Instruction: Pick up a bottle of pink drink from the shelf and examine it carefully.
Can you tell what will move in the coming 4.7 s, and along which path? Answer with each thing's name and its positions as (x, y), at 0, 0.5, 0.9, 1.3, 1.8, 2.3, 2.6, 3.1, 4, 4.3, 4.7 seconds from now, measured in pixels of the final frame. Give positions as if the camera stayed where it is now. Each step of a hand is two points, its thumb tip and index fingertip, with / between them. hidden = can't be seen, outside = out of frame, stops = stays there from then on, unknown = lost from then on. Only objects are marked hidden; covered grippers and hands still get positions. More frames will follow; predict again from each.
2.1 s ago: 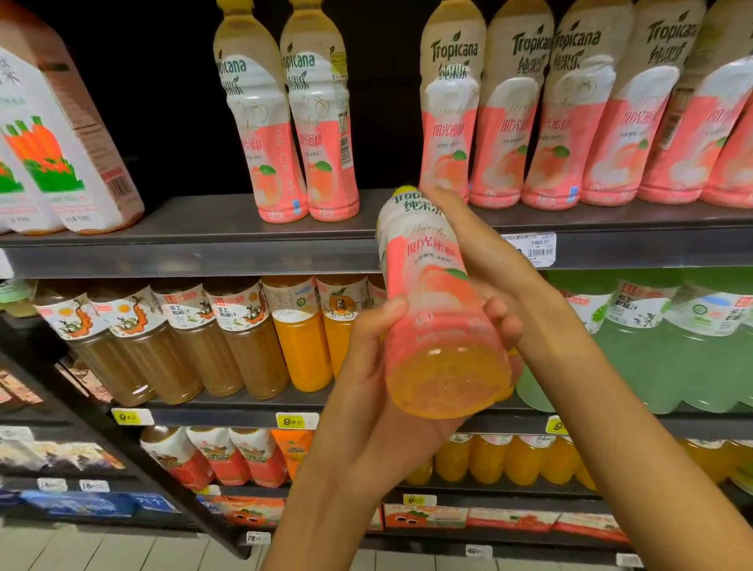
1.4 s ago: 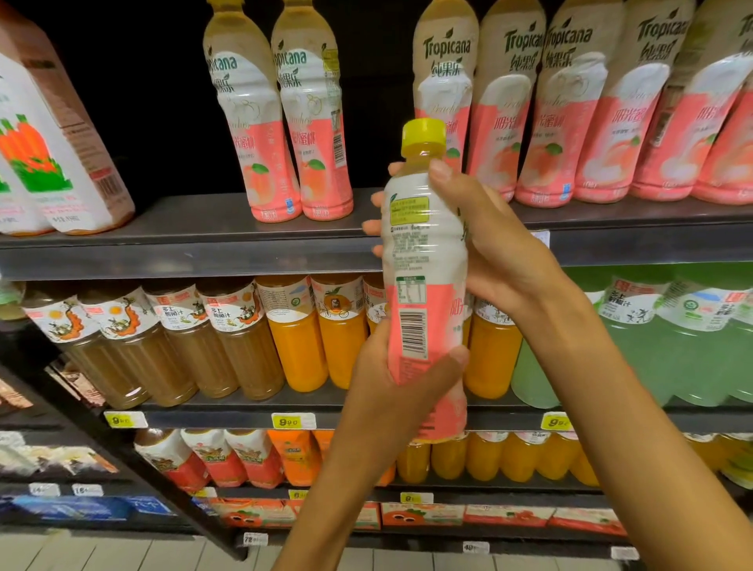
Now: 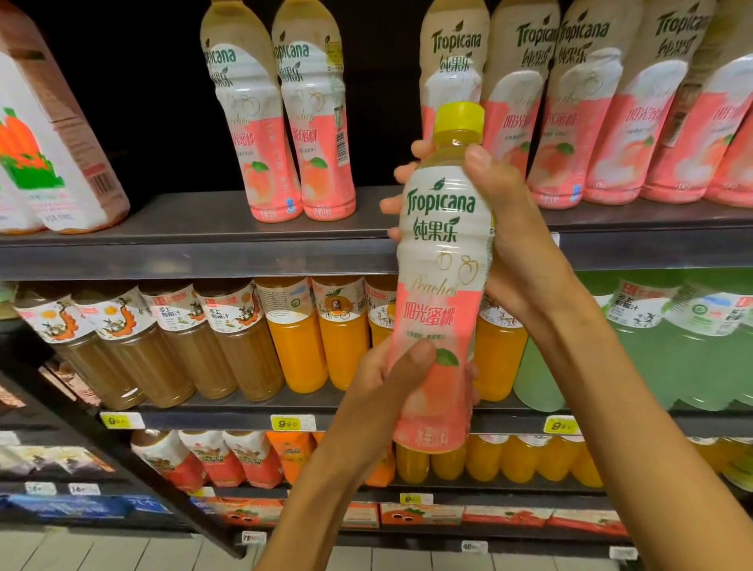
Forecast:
pink Tropicana peach drink bottle: (442, 277) (434, 280) (434, 278) (439, 287) (430, 282) (438, 308) (440, 310) (424, 295) (419, 265) (418, 277) (420, 282)
left hand: (453, 351)/(461, 334) (441, 343)/(457, 329) (473, 371)/(449, 330) (451, 358)/(452, 337) (439, 365)/(434, 330) (422, 348)/(476, 355) (404, 335)/(483, 349) (426, 329)/(449, 323) (446, 363)/(434, 316) (440, 365)/(426, 313) (448, 373)/(435, 316)
right hand: (454, 153)/(407, 151) (431, 171)/(396, 158) (434, 157)/(404, 157) (444, 140)/(404, 158) (435, 122)/(412, 159) (438, 140)/(408, 170) (440, 131)/(409, 157) (413, 176)/(395, 192) (390, 185)/(406, 156) (392, 229)/(393, 163) (407, 221)/(397, 158)

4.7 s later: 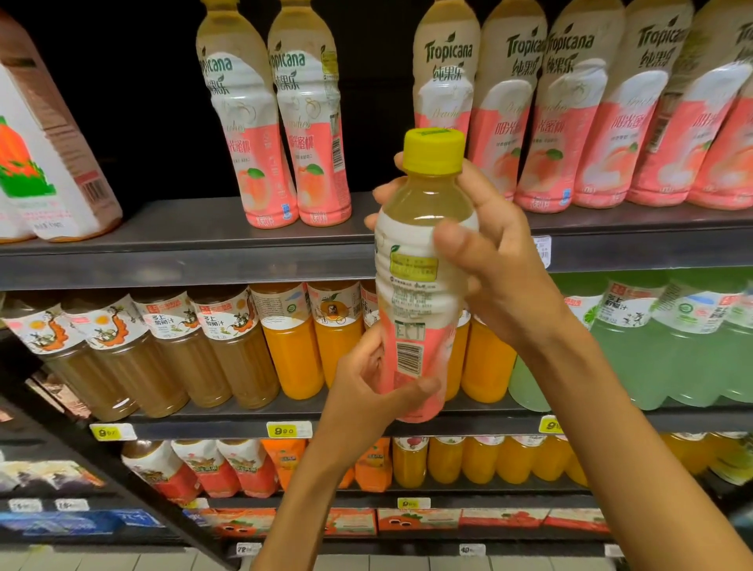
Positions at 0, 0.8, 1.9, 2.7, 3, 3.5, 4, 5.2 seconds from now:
pink Tropicana peach drink bottle: (421, 285) (421, 280) (426, 298) (444, 295) (453, 275) (438, 273) (435, 285) (437, 278)
left hand: (449, 375)/(435, 319) (394, 340)/(433, 324) (431, 315)/(452, 331) (450, 335)/(467, 345) (435, 301)/(480, 319) (404, 291)/(468, 307) (458, 305)/(492, 305) (454, 356)/(427, 302)
right hand: (410, 226)/(396, 164) (444, 150)/(388, 170) (424, 174)/(398, 199) (448, 137)/(414, 169) (458, 112)/(423, 147) (434, 133)/(396, 152) (403, 186)/(387, 200) (424, 171)/(392, 171)

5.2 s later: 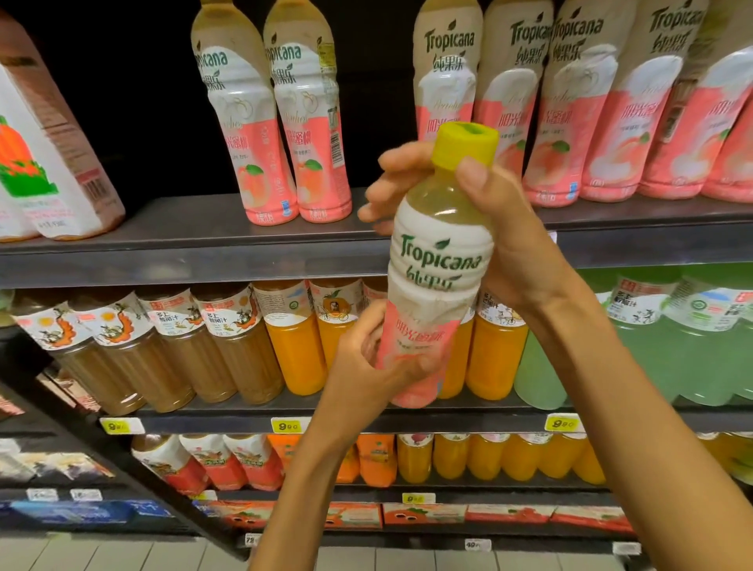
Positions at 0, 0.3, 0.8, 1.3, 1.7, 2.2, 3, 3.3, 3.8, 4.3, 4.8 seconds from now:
pink Tropicana peach drink bottle: (433, 277) (432, 268) (433, 265) (431, 275) (429, 272) (442, 282) (426, 280) (435, 246) (423, 172) (395, 95) (385, 100)
left hand: (451, 357)/(425, 301) (422, 315)/(431, 308) (395, 297)/(445, 310) (389, 290)/(461, 313) (421, 305)/(465, 307) (419, 294)/(478, 296) (407, 266)/(485, 280) (437, 297)/(452, 290) (453, 246)/(435, 218) (403, 173)/(373, 139) (395, 178)/(354, 153)
right hand: (416, 167)/(385, 167) (446, 143)/(410, 168) (433, 146)/(406, 166) (429, 146)/(395, 170) (428, 141)/(395, 171) (419, 155)/(390, 179) (411, 172)/(391, 211) (413, 149)/(398, 162) (406, 67)/(400, 74) (379, 2)/outside (363, 50)/(407, 5)

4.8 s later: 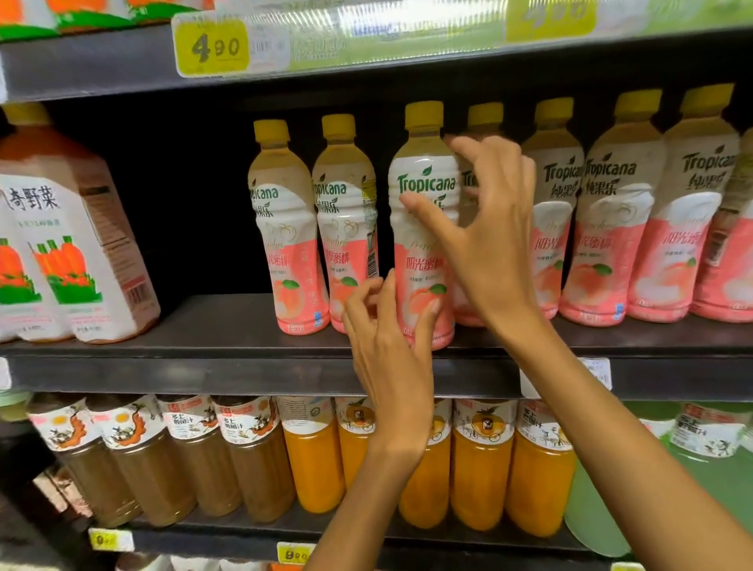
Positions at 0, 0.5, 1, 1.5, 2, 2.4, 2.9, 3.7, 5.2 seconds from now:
pink Tropicana peach drink bottle: (476, 218) (476, 218) (476, 218) (507, 227) (526, 352) (554, 417) (566, 432) (552, 431) (537, 434)
left hand: (433, 299)/(391, 271) (439, 313)/(391, 274) (434, 307)/(404, 265) (496, 341)/(439, 270) (592, 444)/(565, 399) (569, 475)/(567, 445) (562, 452)/(656, 489) (539, 455)/(636, 503) (595, 548)/(612, 475)
right hand: (407, 191)/(448, 152) (408, 201)/(442, 177) (476, 169)/(506, 181) (482, 193)/(522, 159) (600, 203)/(503, 242) (558, 286)/(536, 310) (591, 266)/(527, 285) (560, 262)/(530, 295) (505, 285)/(485, 311)

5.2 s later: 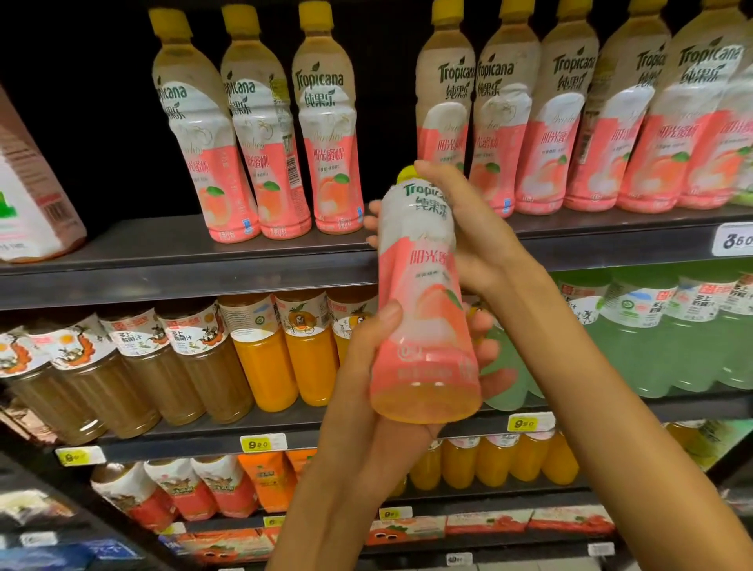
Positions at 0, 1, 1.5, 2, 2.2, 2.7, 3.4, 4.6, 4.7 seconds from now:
pink Tropicana peach drink bottle: (421, 288) (438, 270) (425, 264) (427, 260) (433, 267) (430, 267) (432, 287) (432, 291) (439, 287)
left hand: (420, 316)/(460, 297) (449, 322)/(442, 304) (425, 305)/(438, 304) (447, 324)/(422, 282) (448, 332)/(429, 284) (405, 296)/(432, 295) (454, 307)/(454, 312) (412, 296)/(483, 331) (402, 299)/(462, 313)
right hand: (395, 169)/(382, 196) (434, 148)/(417, 171) (432, 142)/(409, 156) (412, 201)/(409, 169) (416, 219)/(416, 183) (430, 151)/(402, 150) (423, 149)/(409, 185) (431, 147)/(415, 181) (436, 136)/(419, 172)

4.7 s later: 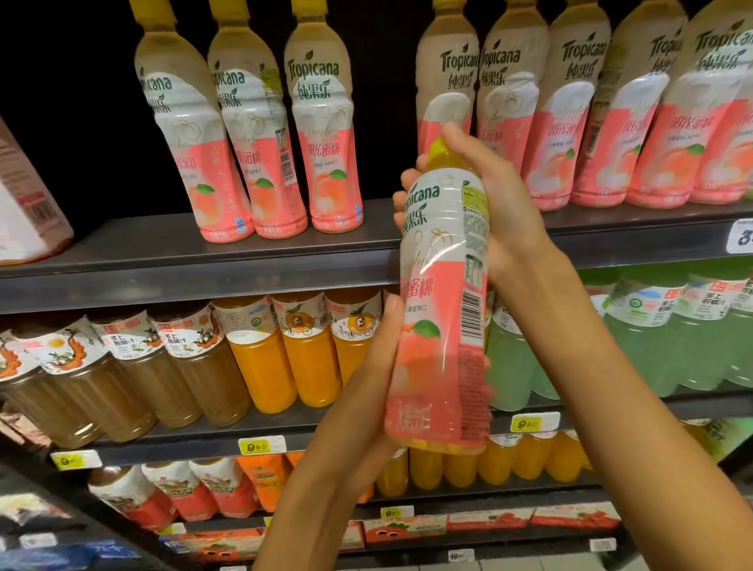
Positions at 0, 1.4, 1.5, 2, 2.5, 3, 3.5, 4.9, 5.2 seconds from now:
pink Tropicana peach drink bottle: (442, 291) (435, 257) (435, 253) (431, 263) (433, 233) (435, 272) (450, 273) (438, 286) (436, 285)
left hand: (403, 305)/(467, 318) (467, 345)/(452, 292) (477, 346)/(450, 292) (445, 347)/(398, 270) (454, 319)/(420, 266) (417, 309)/(439, 304) (405, 292)/(474, 326) (404, 301)/(479, 335) (402, 295)/(458, 321)
right hand: (438, 129)/(420, 168) (440, 116)/(405, 131) (441, 110)/(401, 120) (438, 182)/(397, 150) (414, 100)/(404, 159) (432, 132)/(401, 175) (467, 103)/(397, 154) (436, 130)/(408, 167) (428, 139)/(406, 174)

